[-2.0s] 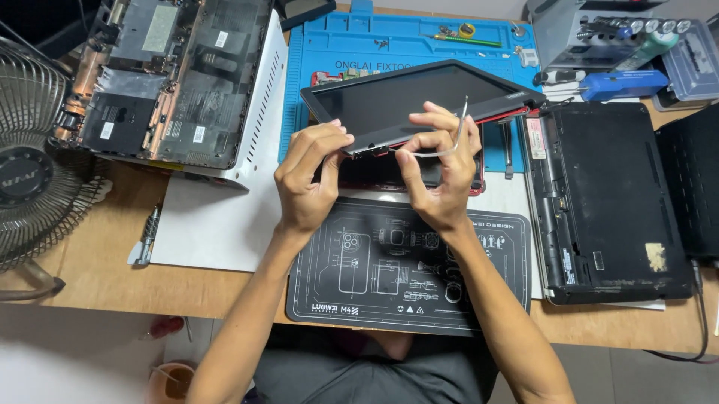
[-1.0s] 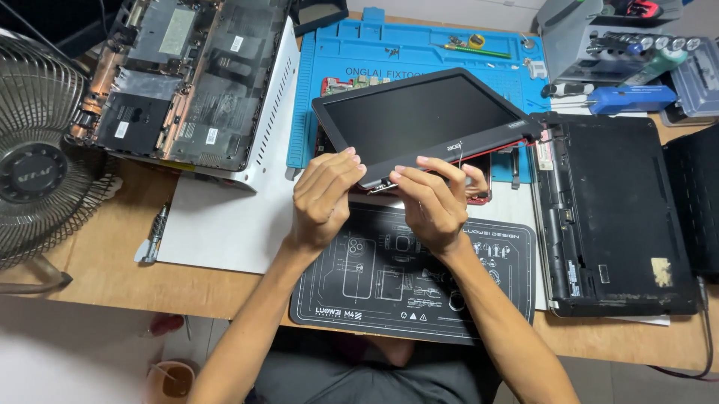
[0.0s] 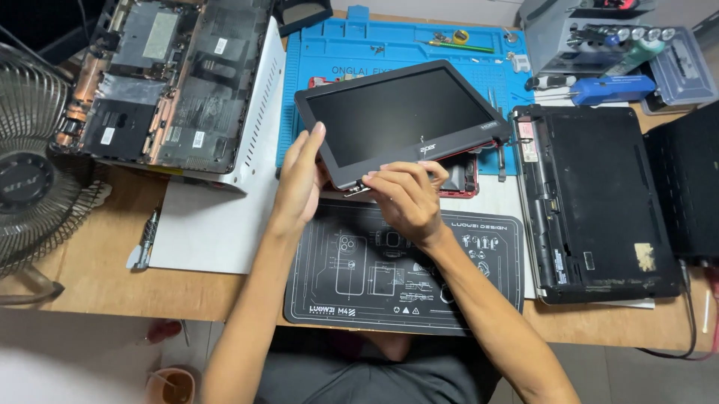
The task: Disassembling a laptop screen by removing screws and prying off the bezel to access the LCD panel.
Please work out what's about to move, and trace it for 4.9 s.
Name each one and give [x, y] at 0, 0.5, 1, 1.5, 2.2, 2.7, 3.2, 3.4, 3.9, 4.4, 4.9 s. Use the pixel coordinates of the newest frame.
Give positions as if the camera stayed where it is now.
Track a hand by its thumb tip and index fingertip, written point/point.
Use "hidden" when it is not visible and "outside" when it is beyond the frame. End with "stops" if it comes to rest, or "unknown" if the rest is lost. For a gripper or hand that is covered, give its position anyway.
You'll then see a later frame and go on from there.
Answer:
Acer laptop screen assembly: [398, 119] [405, 99] [412, 76] [435, 71] [466, 64] [457, 65] [449, 77] [451, 75] [458, 73] [458, 71] [467, 63]
left hand: [334, 104]/[315, 113] [326, 74]/[322, 84] [320, 81]/[323, 76] [333, 87]/[339, 78] [385, 132]/[377, 88] [358, 99]/[365, 89] [336, 90]/[349, 89] [335, 92]/[347, 90] [348, 99]/[361, 97] [354, 111]/[355, 97] [375, 117]/[377, 110]
right hand: [366, 183]/[366, 179] [453, 161]/[442, 145] [453, 118]/[442, 143] [453, 128]/[441, 149] [482, 133]/[469, 136] [480, 131]/[471, 123] [482, 115]/[474, 108] [481, 116]/[473, 105] [497, 119]/[484, 108] [494, 122]/[483, 105] [502, 121]/[492, 104]

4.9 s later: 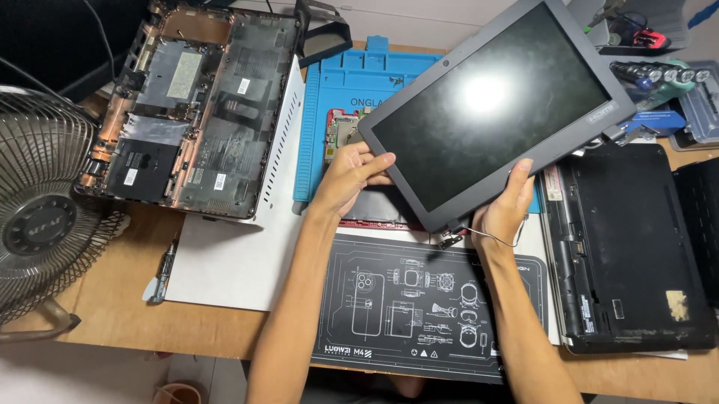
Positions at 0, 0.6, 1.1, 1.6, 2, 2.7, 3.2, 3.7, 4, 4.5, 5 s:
Acer laptop screen assembly: [492, 107] [480, 115] [474, 122] [463, 131] [473, 134] [475, 131] [476, 130] [464, 134] [456, 138] [446, 148] [442, 155]
left hand: [395, 157]/[397, 148] [354, 127]/[369, 126] [360, 138]/[371, 139] [368, 151]/[371, 161] [393, 150]/[381, 155] [382, 164]/[394, 146] [393, 151]/[395, 153] [400, 136]/[392, 152] [390, 138]/[386, 152] [383, 134]/[392, 139] [381, 125]/[392, 128]
right hand: [528, 166]/[517, 146] [517, 170]/[500, 154] [519, 165]/[501, 151] [518, 155]/[506, 150] [536, 148]/[515, 149] [537, 147]/[516, 148] [535, 150]/[514, 150] [520, 150]/[504, 155] [512, 150]/[505, 157] [501, 158]/[500, 163] [496, 157]/[496, 160]

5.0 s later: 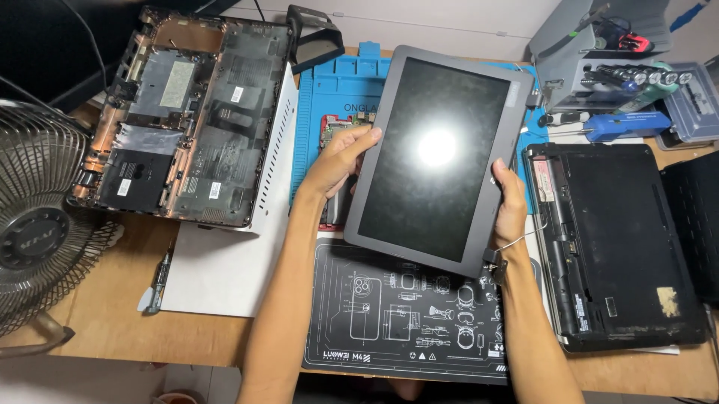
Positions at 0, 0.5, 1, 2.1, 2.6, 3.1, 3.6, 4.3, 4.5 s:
Acer laptop screen assembly: [435, 158] [422, 168] [424, 176] [418, 181] [416, 191] [418, 191] [431, 129] [442, 131] [445, 130]
left hand: [375, 130]/[385, 132] [368, 134]/[380, 134] [372, 136]/[383, 139] [380, 126]/[389, 110] [380, 133]/[390, 121] [379, 131]/[389, 126] [358, 112]/[354, 98] [355, 111]/[362, 106] [357, 112]/[364, 117]
right hand: [488, 160]/[488, 162] [488, 155]/[466, 175] [491, 156]/[465, 164] [482, 150]/[463, 170] [489, 155]/[470, 166] [492, 154]/[472, 167] [556, 162]/[496, 126] [500, 188]/[504, 157] [501, 193]/[506, 160]

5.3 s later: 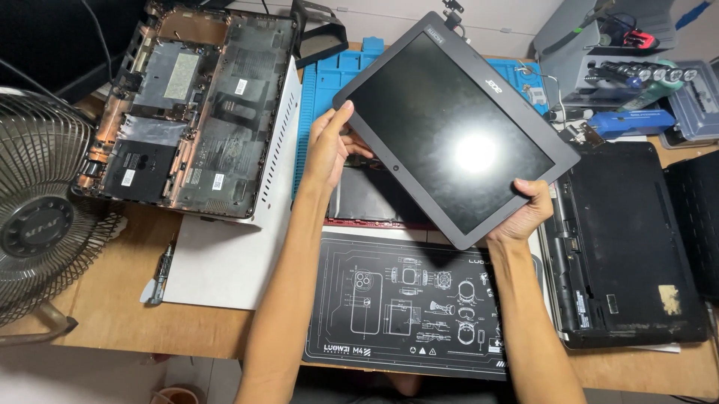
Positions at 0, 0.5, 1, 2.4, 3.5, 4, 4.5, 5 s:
Acer laptop screen assembly: [454, 132] [456, 138] [458, 144] [466, 106] [472, 114] [463, 121] [459, 126] [461, 130]
left hand: [353, 102]/[357, 118] [343, 92]/[351, 114] [346, 109]/[354, 123] [350, 107]/[362, 106] [374, 115]/[380, 111] [359, 110]/[366, 108] [350, 103]/[356, 101] [349, 102]/[352, 99]
right hand: [516, 190]/[519, 159] [536, 170]/[528, 142] [549, 167]/[535, 147] [568, 207]/[489, 140] [468, 177]/[460, 175] [465, 177]/[458, 171] [469, 184]/[470, 168] [477, 185]/[480, 166]

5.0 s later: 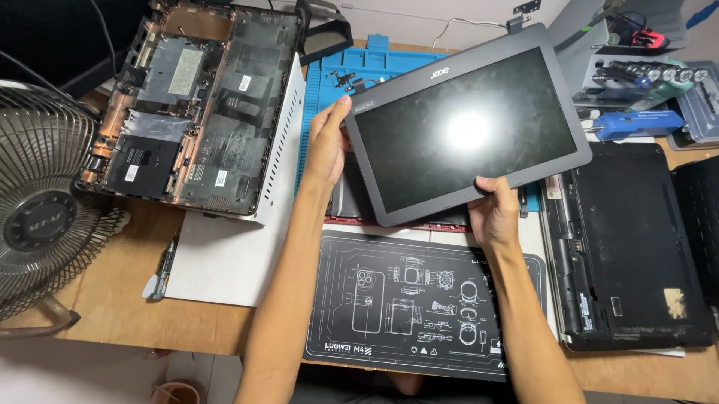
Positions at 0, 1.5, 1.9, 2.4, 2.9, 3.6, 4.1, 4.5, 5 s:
Acer laptop screen assembly: [466, 128] [460, 134] [465, 134] [469, 121] [468, 148] [469, 146] [462, 149] stops
left hand: [354, 98]/[356, 95] [347, 100]/[345, 100] [368, 109]/[365, 109] [365, 98]/[355, 108] [382, 136]/[391, 140] [408, 152]/[418, 140] [398, 135]/[410, 129] [397, 136]/[407, 132] [395, 127]/[402, 128]
right hand: [481, 184]/[484, 165] [476, 188]/[485, 164] [484, 182]/[487, 163] [478, 178]/[485, 149] [512, 183]/[506, 173] [506, 183]/[509, 193] [500, 178]/[505, 190] [501, 182]/[504, 194] [491, 182]/[498, 195]

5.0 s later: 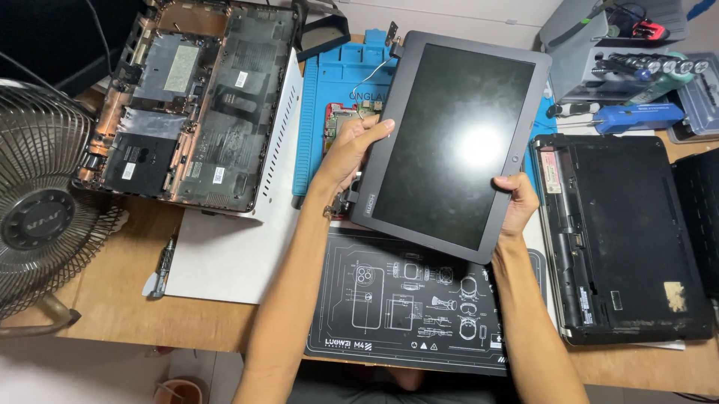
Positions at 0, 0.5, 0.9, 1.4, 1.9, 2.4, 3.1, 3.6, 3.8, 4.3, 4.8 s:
Acer laptop screen assembly: [455, 146] [446, 157] [443, 157] [432, 164] [430, 167] [428, 167] [446, 156] [454, 148] stops
left hand: [393, 121]/[399, 123] [382, 111]/[383, 119] [372, 108]/[366, 122] [367, 112]/[372, 104] [363, 99]/[368, 104] [352, 86]/[358, 86] [396, 128]/[401, 114] [401, 136]/[408, 114] [398, 134]/[405, 115] [394, 137]/[401, 113] [392, 138]/[401, 115]
right hand: [490, 176]/[497, 190] [486, 178]/[492, 189] [484, 181]/[493, 192] [484, 186]/[496, 192] [481, 188]/[488, 185] [477, 186]/[480, 179] [493, 184]/[496, 190] [490, 178]/[495, 184] [489, 177]/[494, 183] [495, 180]/[497, 187] [499, 180]/[499, 188]

